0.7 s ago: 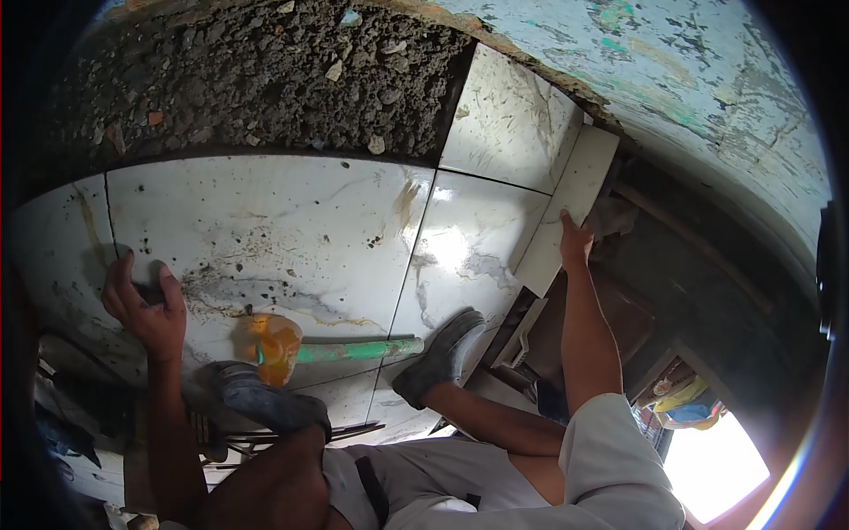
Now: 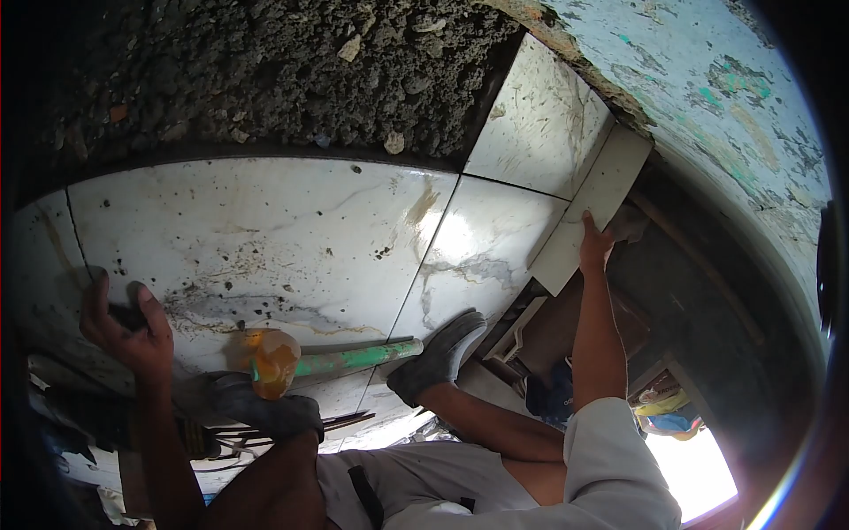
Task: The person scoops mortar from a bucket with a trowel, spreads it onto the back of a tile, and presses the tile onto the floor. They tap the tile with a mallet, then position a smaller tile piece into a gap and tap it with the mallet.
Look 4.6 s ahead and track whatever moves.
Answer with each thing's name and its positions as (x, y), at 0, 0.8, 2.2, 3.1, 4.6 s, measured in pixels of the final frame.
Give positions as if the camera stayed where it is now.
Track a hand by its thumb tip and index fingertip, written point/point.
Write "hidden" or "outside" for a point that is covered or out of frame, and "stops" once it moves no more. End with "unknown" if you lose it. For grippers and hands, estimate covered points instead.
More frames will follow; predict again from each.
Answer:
long narrow white tile piece: (592, 209) (593, 209) (527, 207) (510, 209) (141, 385)
right hand: (585, 213)/(592, 212) (585, 212)/(593, 210) (517, 224)/(528, 220) (497, 216)/(515, 210) (298, 445)/(303, 382)

